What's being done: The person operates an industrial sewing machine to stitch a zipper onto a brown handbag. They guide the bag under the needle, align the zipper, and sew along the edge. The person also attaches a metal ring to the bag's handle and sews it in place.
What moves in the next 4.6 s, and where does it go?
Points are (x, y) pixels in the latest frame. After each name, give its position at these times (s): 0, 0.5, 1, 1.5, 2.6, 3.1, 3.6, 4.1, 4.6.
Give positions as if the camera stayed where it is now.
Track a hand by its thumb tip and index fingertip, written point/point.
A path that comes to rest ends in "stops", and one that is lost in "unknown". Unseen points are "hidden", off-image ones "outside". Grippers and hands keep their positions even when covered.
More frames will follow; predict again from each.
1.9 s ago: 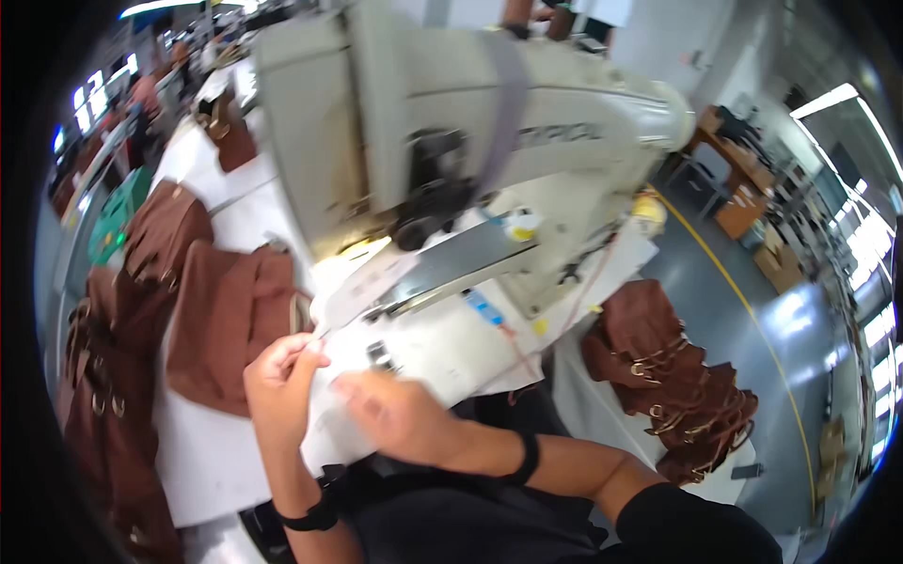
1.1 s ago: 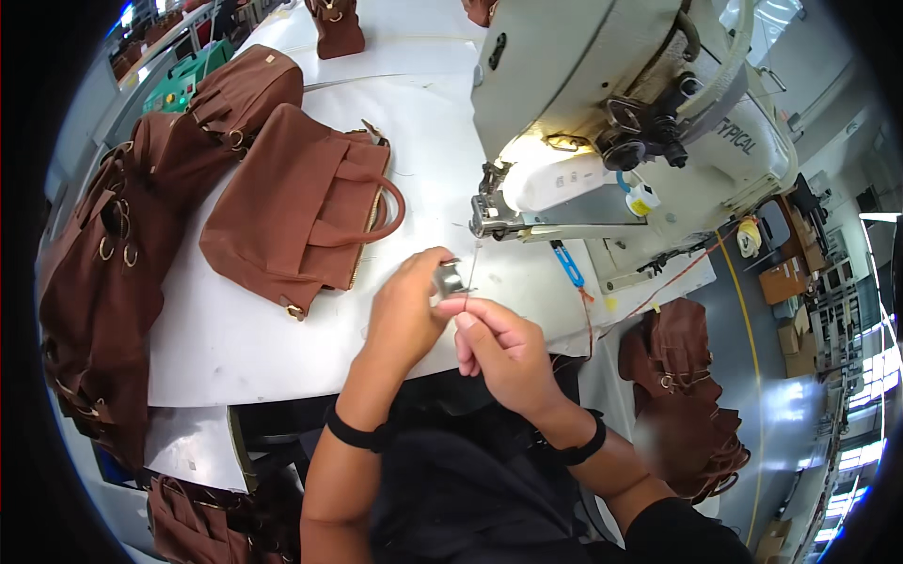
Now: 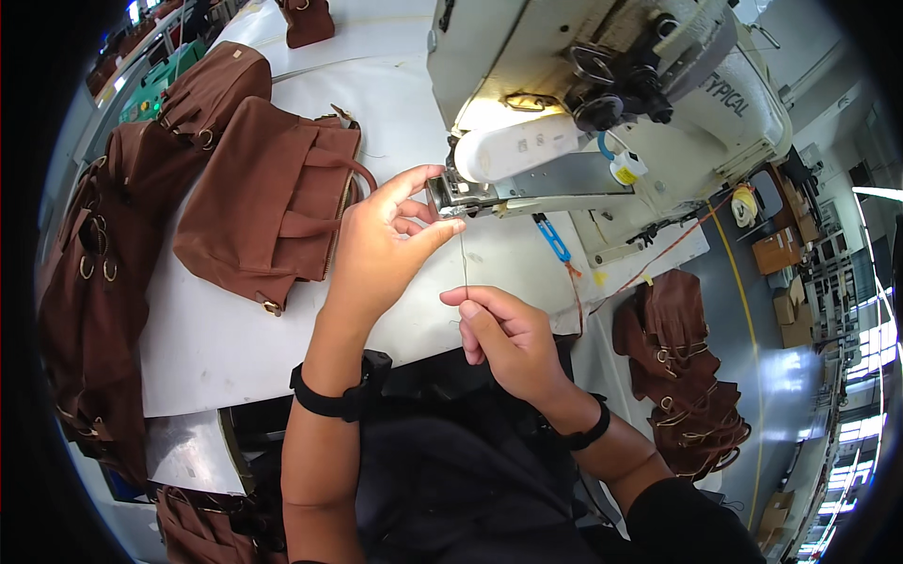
brown handbag with gold zipper: (271, 206) (271, 206) (271, 206) (271, 206) (271, 206) (269, 200) (336, 313) (340, 306) (348, 306)
left hand: (456, 226)/(428, 158) (442, 237)/(419, 161) (450, 226)/(443, 177) (364, 128)/(394, 123) (303, 305)/(293, 270) (282, 271)/(276, 264) (375, 373)/(366, 350) (367, 357)/(367, 347) (385, 383)/(378, 369)
right hand: (466, 308)/(441, 299) (450, 314)/(424, 306) (435, 322)/(412, 313) (449, 356)/(440, 318) (479, 428)/(464, 414) (459, 411)/(440, 399) (400, 359)/(396, 359) (392, 354)/(389, 352) (405, 369)/(394, 368)

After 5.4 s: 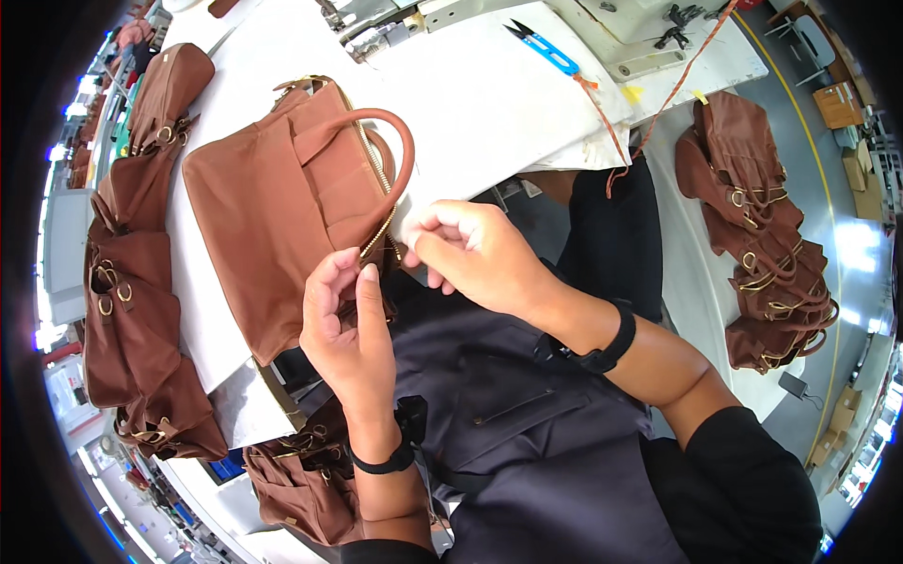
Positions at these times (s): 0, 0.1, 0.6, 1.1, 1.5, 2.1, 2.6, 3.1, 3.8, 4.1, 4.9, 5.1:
left hand: (367, 268)/(355, 257) (370, 271)/(359, 258) (405, 274)/(398, 262) (406, 273)/(400, 264) (399, 275)/(379, 266) (369, 267)/(357, 251) (395, 274)/(380, 263) (396, 280)/(389, 276) (391, 270)/(370, 254) (395, 271)/(373, 256) (399, 273)/(384, 267) (398, 275)/(386, 273)
right hand: (408, 244)/(405, 247) (399, 248)/(395, 252) (419, 253)/(420, 258) (424, 255)/(425, 258) (419, 262)/(421, 263) (412, 267)/(412, 261) (407, 255)/(404, 257) (445, 265)/(448, 260) (434, 249)/(426, 239) (406, 257)/(405, 258) (423, 261)/(424, 260) (420, 261)/(429, 259)

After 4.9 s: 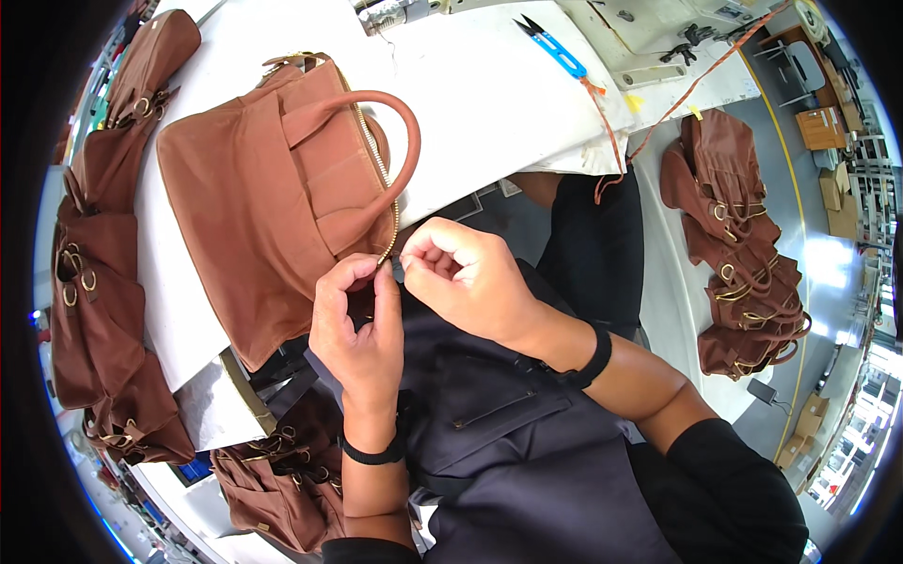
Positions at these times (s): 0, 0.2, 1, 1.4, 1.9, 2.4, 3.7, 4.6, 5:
brown handbag with gold zipper: (275, 200) (276, 199) (286, 210) (278, 204) (276, 202) (277, 198) (242, 170) (243, 100) (234, 89)
left hand: (382, 270)/(368, 264) (381, 272)/(370, 270) (397, 277)/(394, 274) (383, 273)/(363, 267) (382, 270)/(362, 265) (393, 276)/(378, 271) (202, 118)/(206, 81) (298, 174)/(274, 66) (299, 141)/(298, 48)
right hand: (409, 258)/(409, 258) (406, 259)/(415, 256) (442, 253)/(438, 247) (404, 265)/(400, 242) (414, 269)/(426, 265) (421, 263)/(425, 261) (297, 143)/(298, 165) (354, 49)/(332, 70) (388, 21)/(353, 40)

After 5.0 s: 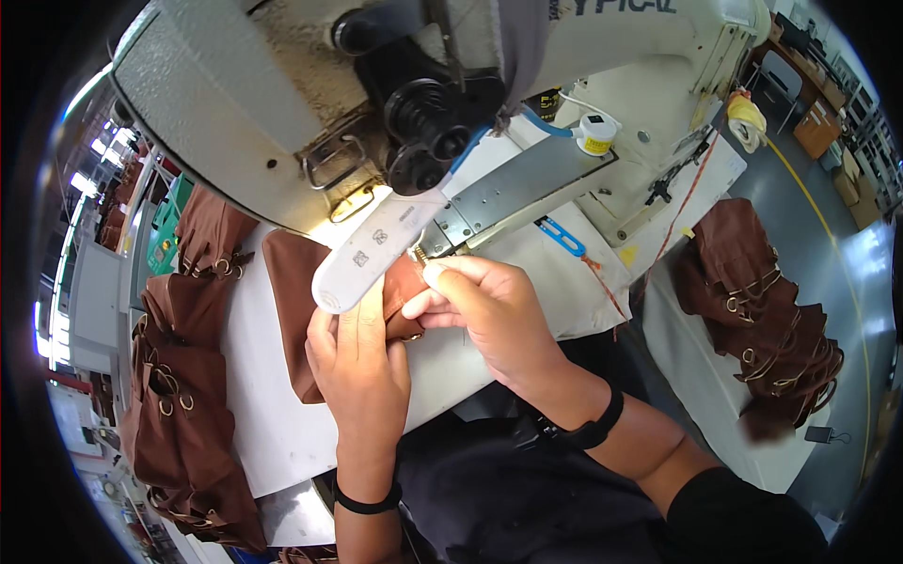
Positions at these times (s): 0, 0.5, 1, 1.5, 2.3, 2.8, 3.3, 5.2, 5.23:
brown handbag with gold zipper: (332, 310) (326, 299) (322, 292) (326, 291) (314, 306) stops
left hand: (382, 340)/(372, 280) (428, 321)/(400, 281) (414, 300)/(409, 275) (411, 289)/(410, 271) (399, 282)/(400, 263) (404, 283)/(402, 265) stops
right hand: (432, 268)/(410, 277) (441, 272)/(426, 290) (439, 276)/(428, 296) unknown

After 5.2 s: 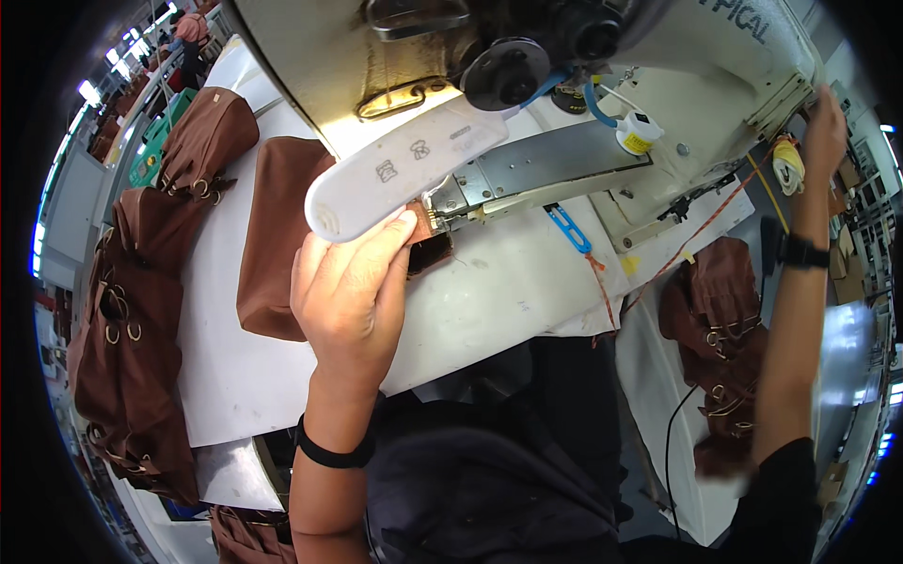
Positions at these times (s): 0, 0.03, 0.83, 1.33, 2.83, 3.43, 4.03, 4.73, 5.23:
brown handbag with gold zipper: (296, 237) (293, 243) (304, 243) (297, 244) (343, 255) (341, 243) (336, 245) (353, 264) (341, 257)
left hand: (396, 247)/(403, 223) (395, 249)/(401, 225) (395, 245)/(404, 220) (396, 248)/(398, 221) (365, 128)/(400, 95) (388, 138)/(422, 107) (380, 131)/(403, 123) (351, 223)/(364, 210) (334, 225)/(322, 219)
right hand: (820, 95)/(819, 94) (830, 109)/(828, 105) (472, 219)/(475, 211) (469, 134)/(476, 148) (434, 169)/(444, 160) (433, 154)/(448, 153) (458, 157)/(464, 148) (434, 173)/(454, 174) (430, 177)/(448, 182)

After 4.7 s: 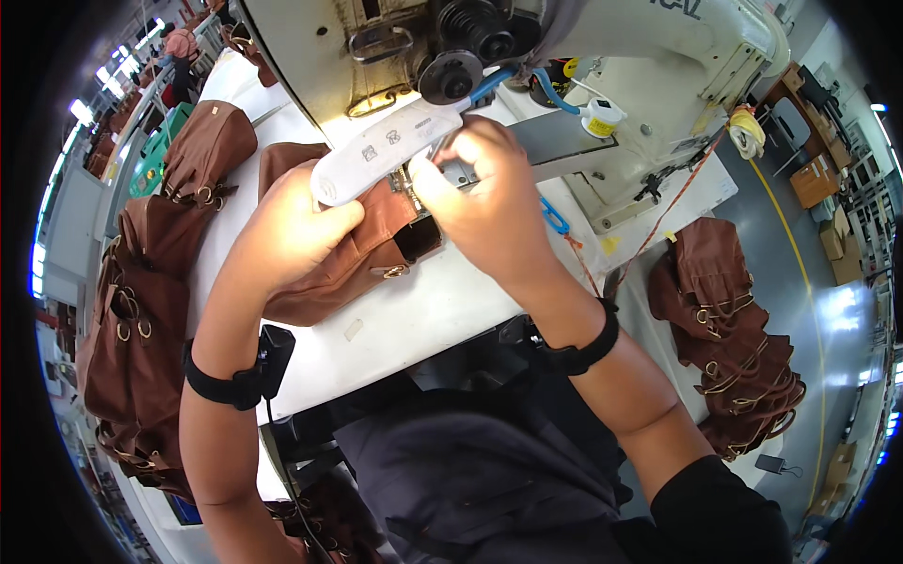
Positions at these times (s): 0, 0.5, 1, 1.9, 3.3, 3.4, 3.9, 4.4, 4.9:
brown handbag with gold zipper: (353, 247) (342, 243) (307, 235) (297, 210) (298, 224) stops
left hand: (350, 209)/(362, 199) (335, 214)/(324, 210) (404, 244)/(387, 219) (376, 229)/(391, 205) (390, 243)/(393, 220) (389, 241)/(391, 219) (392, 237)/(392, 215) (390, 229)/(390, 208) (391, 229)/(390, 209)
right hand: (420, 161)/(439, 162) (418, 166)/(434, 170) (417, 167)/(433, 172) (423, 169)/(438, 174) (419, 222)/(406, 242) (417, 219)/(404, 239) (417, 216)/(402, 233) stops

